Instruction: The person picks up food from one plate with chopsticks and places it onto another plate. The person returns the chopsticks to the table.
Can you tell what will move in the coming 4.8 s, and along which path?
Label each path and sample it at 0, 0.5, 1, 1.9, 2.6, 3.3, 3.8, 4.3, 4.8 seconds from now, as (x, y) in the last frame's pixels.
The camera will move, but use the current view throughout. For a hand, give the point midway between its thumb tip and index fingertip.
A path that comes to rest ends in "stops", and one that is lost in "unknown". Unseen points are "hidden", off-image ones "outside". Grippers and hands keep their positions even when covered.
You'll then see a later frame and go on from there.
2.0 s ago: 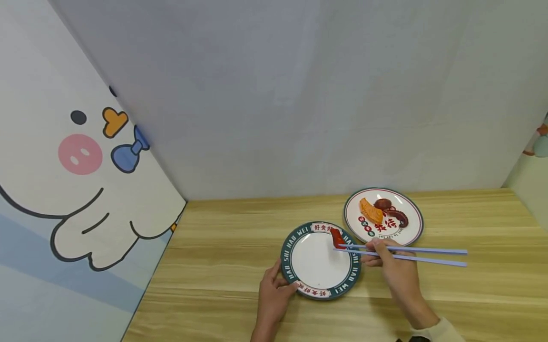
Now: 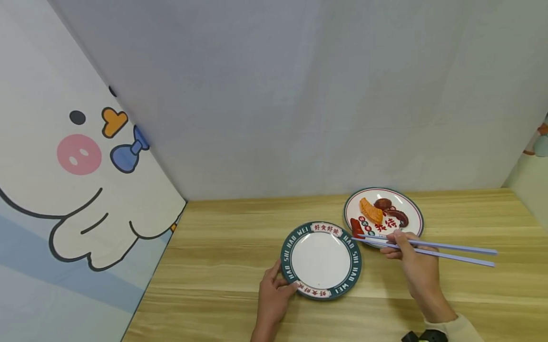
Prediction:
red piece of meat: (357, 228) (361, 227) (366, 226) (374, 224) (380, 223) (387, 221) (389, 221) stops
pair of light blue chopsticks: (426, 248) (431, 248) (438, 248) (447, 248) (453, 247) stops
right hand: (382, 227) (386, 226) (392, 225) (400, 225) (405, 223) (411, 221) stops

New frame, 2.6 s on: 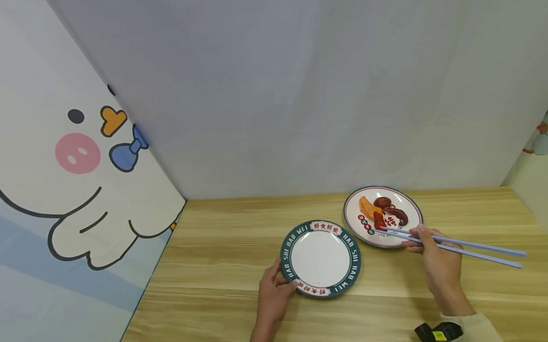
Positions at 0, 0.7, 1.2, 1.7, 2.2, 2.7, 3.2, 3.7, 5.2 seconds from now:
red piece of meat: (379, 221) (386, 219) (389, 220) (390, 221) stops

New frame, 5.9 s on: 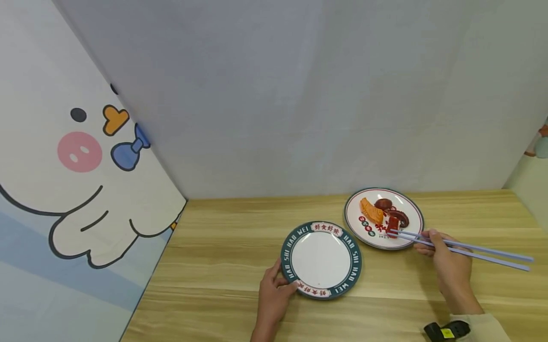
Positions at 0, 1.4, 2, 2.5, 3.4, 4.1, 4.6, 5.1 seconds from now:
pair of light blue chopsticks: (462, 249) (453, 253) (448, 255) (443, 257) (428, 263) (417, 269) (409, 274) (397, 285)
right hand: (415, 225) (406, 228) (402, 231) (396, 236) (384, 244) (376, 251) (372, 256) (363, 260)

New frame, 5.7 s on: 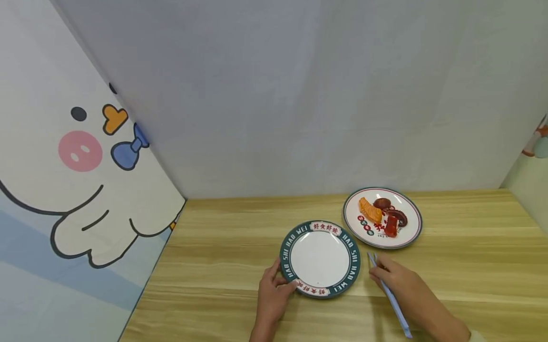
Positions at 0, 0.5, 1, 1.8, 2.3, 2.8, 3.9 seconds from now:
right hand: (361, 270) (361, 275) (360, 275) (365, 282) (366, 285) stops

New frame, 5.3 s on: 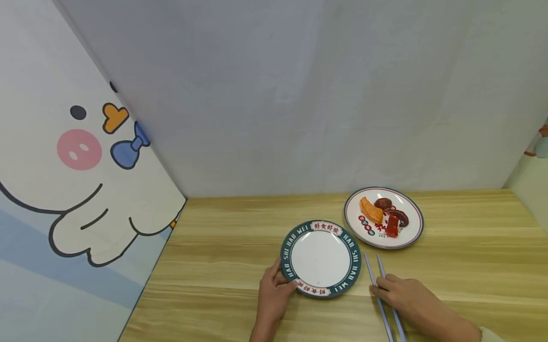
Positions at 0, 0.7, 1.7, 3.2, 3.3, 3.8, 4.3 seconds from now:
right hand: (370, 287) (371, 287) (372, 290) (374, 296) (374, 298) (370, 310) (377, 282)

